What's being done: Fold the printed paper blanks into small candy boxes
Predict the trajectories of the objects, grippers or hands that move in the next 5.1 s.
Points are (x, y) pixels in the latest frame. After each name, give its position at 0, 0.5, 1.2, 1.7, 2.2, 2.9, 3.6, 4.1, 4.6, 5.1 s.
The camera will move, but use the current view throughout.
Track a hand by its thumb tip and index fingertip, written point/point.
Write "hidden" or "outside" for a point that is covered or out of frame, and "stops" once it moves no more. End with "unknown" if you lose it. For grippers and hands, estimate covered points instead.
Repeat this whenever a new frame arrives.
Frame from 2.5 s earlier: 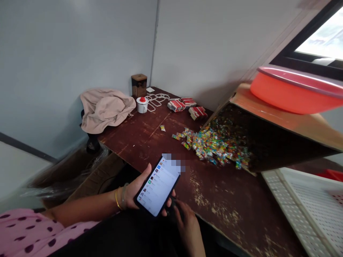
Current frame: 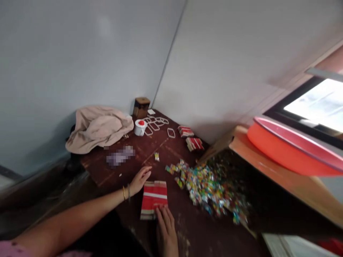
stack of red printed paper blanks: (154, 199) (151, 224) (146, 226) (167, 182) (167, 172) (155, 199) (154, 200) (154, 191) (152, 193) (153, 196)
white binding band: (155, 196) (149, 214) (146, 218) (169, 180) (169, 174) (156, 199) (155, 203) (155, 194) (153, 195) (152, 201)
left hand: (150, 174)/(152, 169) (145, 218)/(141, 189) (136, 223)/(137, 203) (151, 201)/(156, 188) unknown
right hand: (161, 222)/(159, 208) (156, 226)/(162, 206) (154, 249)/(161, 218) (164, 217)/(163, 208) (163, 185)/(175, 174) (153, 218)/(163, 198) (153, 219)/(167, 202) (157, 213)/(160, 211) (152, 215)/(162, 199) (151, 216)/(159, 210)

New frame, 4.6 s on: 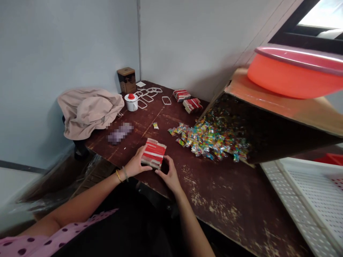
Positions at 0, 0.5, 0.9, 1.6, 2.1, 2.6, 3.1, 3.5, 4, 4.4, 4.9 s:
stack of red printed paper blanks: (154, 153) (155, 156) (153, 160) (152, 160) (153, 160) (152, 162) (155, 157) (154, 157) (157, 148) (154, 149) (154, 147)
white binding band: (153, 154) (154, 159) (151, 163) (151, 161) (150, 166) (150, 166) (152, 162) (150, 164) (150, 171) (145, 177) (145, 177)
left hand: (150, 167)/(148, 146) (148, 168)/(152, 155) (146, 172)/(150, 158) (146, 170)/(150, 156) (146, 173)/(149, 163) (147, 175)/(145, 152) (148, 166)/(149, 156) (147, 169)/(148, 155) (149, 168)/(149, 154) (139, 170)/(143, 148) (150, 173)/(154, 158)
right hand: (157, 169)/(164, 156) (156, 170)/(162, 164) (154, 176)/(161, 164) (153, 176)/(160, 166) (155, 173)/(156, 166) (154, 177)/(162, 164) (153, 172)/(159, 168) (154, 173)/(158, 165) (152, 176)/(154, 169) (171, 167)/(173, 163) (158, 165)/(162, 157)

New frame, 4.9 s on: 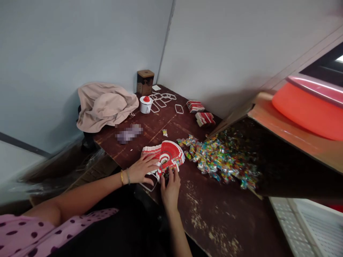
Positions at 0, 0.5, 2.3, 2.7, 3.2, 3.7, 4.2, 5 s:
stack of red printed paper blanks: (163, 156) (159, 158) (152, 160) stops
stack of red printed paper blanks: hidden hidden (172, 150) (180, 159) (185, 184) (181, 193) (185, 199) (179, 186)
white binding band: (150, 187) (162, 133) (181, 110) stops
left hand: (154, 182)/(161, 167) (157, 133)/(160, 136) (178, 136)/(171, 145) (175, 143)/(175, 143) (175, 175)/(179, 166) (177, 199)/(195, 180) (182, 206)/(190, 193) (181, 199)/(180, 184)
right hand: (163, 175)/(169, 167) (166, 177)/(172, 169) (166, 151)/(180, 148) (178, 157)/(187, 149) (186, 183)/(194, 169) (178, 198)/(184, 183) (188, 209)/(192, 196) (194, 206)/(200, 197)

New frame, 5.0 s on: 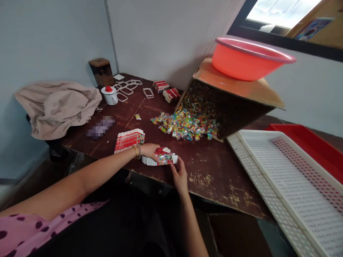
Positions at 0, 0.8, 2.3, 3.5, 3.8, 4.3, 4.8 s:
stack of red printed paper blanks: (161, 156) (166, 164) (191, 163) stops
single printed paper blank: hidden hidden hidden (147, 139) (156, 138) (142, 139) hidden
left hand: (160, 163)/(159, 153) (163, 168)/(164, 155) (124, 133)/(119, 126) (132, 144)/(137, 138) (132, 144)/(137, 138) (121, 139)/(121, 133) (122, 147)/(121, 139)
right hand: (172, 163)/(176, 156) (164, 160)/(182, 152) (161, 153)/(159, 148) (153, 136)/(151, 139) (161, 136)/(159, 142) (139, 140)/(141, 139) (131, 159)/(130, 139)

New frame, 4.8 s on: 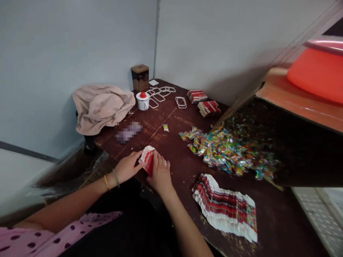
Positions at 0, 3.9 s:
stack of red printed paper blanks: (150, 161) (179, 169)
stack of red printed paper blanks: (225, 207) (218, 199)
left hand: (145, 162)/(145, 151) (198, 237)/(207, 235)
right hand: (151, 176)/(154, 153) (238, 222)/(241, 221)

